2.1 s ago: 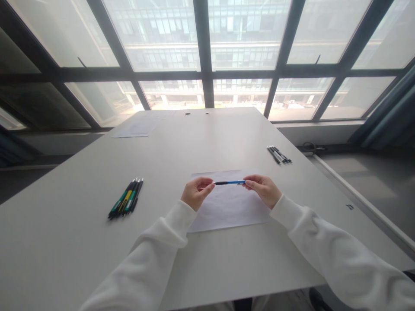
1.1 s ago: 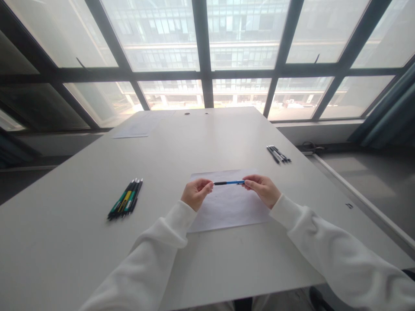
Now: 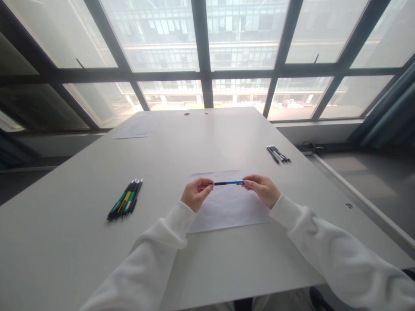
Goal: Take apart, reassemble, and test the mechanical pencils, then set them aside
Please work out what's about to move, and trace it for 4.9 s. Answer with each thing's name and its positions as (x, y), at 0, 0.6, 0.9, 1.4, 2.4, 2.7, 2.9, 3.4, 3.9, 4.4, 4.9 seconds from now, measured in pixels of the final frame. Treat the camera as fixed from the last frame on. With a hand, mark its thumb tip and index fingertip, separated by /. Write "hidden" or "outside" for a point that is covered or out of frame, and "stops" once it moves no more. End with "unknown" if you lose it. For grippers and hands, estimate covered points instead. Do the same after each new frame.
blue pen with black grip: (230, 182) (230, 182) (230, 182) (230, 183) (229, 182) (229, 183) (229, 182) (231, 183) (234, 180) (232, 182) (250, 177)
silver cone pen tip: hidden hidden hidden hidden hidden hidden hidden (210, 185) (218, 200) (225, 215) (225, 215)
thin pen refill: hidden hidden hidden hidden hidden hidden hidden hidden hidden (214, 185) (224, 183)
left hand: (214, 188)/(213, 184) (214, 187)/(213, 185) (214, 187)/(212, 182) (212, 185)/(213, 187) (214, 188)/(213, 185) (214, 187)/(213, 185) (215, 188)/(213, 184) (213, 187)/(211, 184) (218, 203)/(220, 202) (213, 187)/(214, 186) (212, 187)/(213, 189)

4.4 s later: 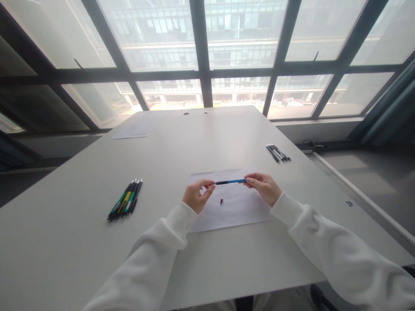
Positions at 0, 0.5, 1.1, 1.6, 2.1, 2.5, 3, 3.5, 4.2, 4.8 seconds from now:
blue pen with black grip: (231, 181) (250, 176) (237, 185) (237, 183) (237, 191) stops
thin pen refill: (214, 184) (224, 182) (226, 182) (225, 183) (229, 189) (237, 184) (236, 198) stops
small metal spring: hidden hidden hidden hidden hidden (215, 187) (218, 200) stops
left hand: (213, 187)/(214, 185) (212, 186)/(213, 188) (214, 187)/(216, 190) (215, 187)/(216, 191) (220, 191)/(221, 191) (212, 189)/(214, 191) (217, 203)/(219, 204) (206, 200)/(211, 189) (203, 202)/(206, 188) (205, 199)/(207, 185)
right hand: (248, 179)/(245, 179) (265, 171)/(261, 172) (249, 182)/(246, 179) (249, 181)/(246, 175) (242, 188)/(236, 187) (247, 186)/(243, 186) (247, 198)/(243, 200) (253, 186)/(246, 185) (257, 185)/(251, 186) (255, 184)/(250, 182)

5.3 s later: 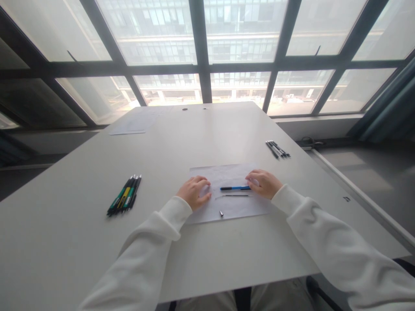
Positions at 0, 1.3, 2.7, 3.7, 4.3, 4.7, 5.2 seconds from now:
thin pen refill: (235, 195) (233, 192) (230, 194) (231, 193) (229, 196) (231, 193) (217, 183)
left hand: (209, 194)/(210, 186) (214, 194)/(216, 196) (217, 198)/(219, 192) (218, 196)/(221, 195) (220, 198)/(224, 197) (219, 195)/(222, 196) (206, 187)/(208, 188)
right hand: (250, 183)/(246, 181) (243, 192)/(243, 195) (239, 193)/(238, 196) (240, 193)/(240, 196) (237, 195)/(237, 198) (236, 196)/(235, 194) (243, 188)/(241, 186)

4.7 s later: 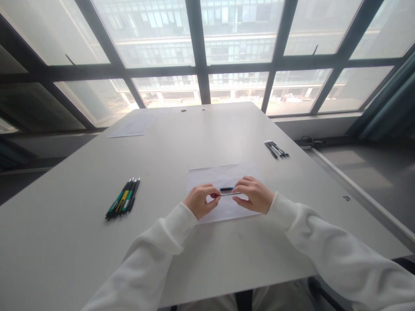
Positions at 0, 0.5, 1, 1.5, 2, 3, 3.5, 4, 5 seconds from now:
blue pen with black grip: (230, 189) (237, 188) (243, 178) (244, 176) (243, 177) (232, 186) stops
thin pen refill: (230, 194) (216, 185) (213, 182) (212, 182) (212, 182) hidden hidden hidden hidden
left hand: (218, 197)/(222, 198) (205, 189)/(208, 190) (201, 187)/(203, 187) (202, 188)/(204, 188) (202, 188)/(204, 188) (214, 191)/(215, 189) stops
right hand: (236, 198)/(234, 196) (242, 189)/(241, 188) (251, 179)/(248, 177) (253, 178)/(249, 176) (253, 178)/(249, 176) (242, 186)/(238, 185) stops

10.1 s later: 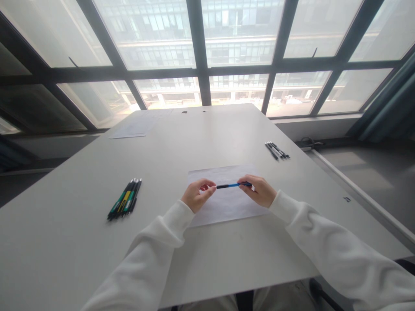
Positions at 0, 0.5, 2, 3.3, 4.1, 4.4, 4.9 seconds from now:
blue pen with black grip: (233, 185) (233, 185) (233, 185) (228, 181) (236, 180) (249, 187) (252, 180)
silver cone pen tip: (215, 187) (215, 188) (215, 188) (210, 182) (219, 188) (226, 189) (236, 187)
left hand: (216, 188)/(216, 188) (216, 189)/(216, 189) (215, 189)/(216, 189) (210, 183)/(210, 185) (219, 190)/(220, 190) (222, 204)/(222, 188) (222, 211)/(220, 188)
right hand: (242, 186)/(238, 185) (242, 187)/(238, 185) (242, 187)/(238, 185) (248, 178)/(244, 176) (252, 172)/(240, 174) (238, 191)/(231, 187) (238, 183)/(241, 187)

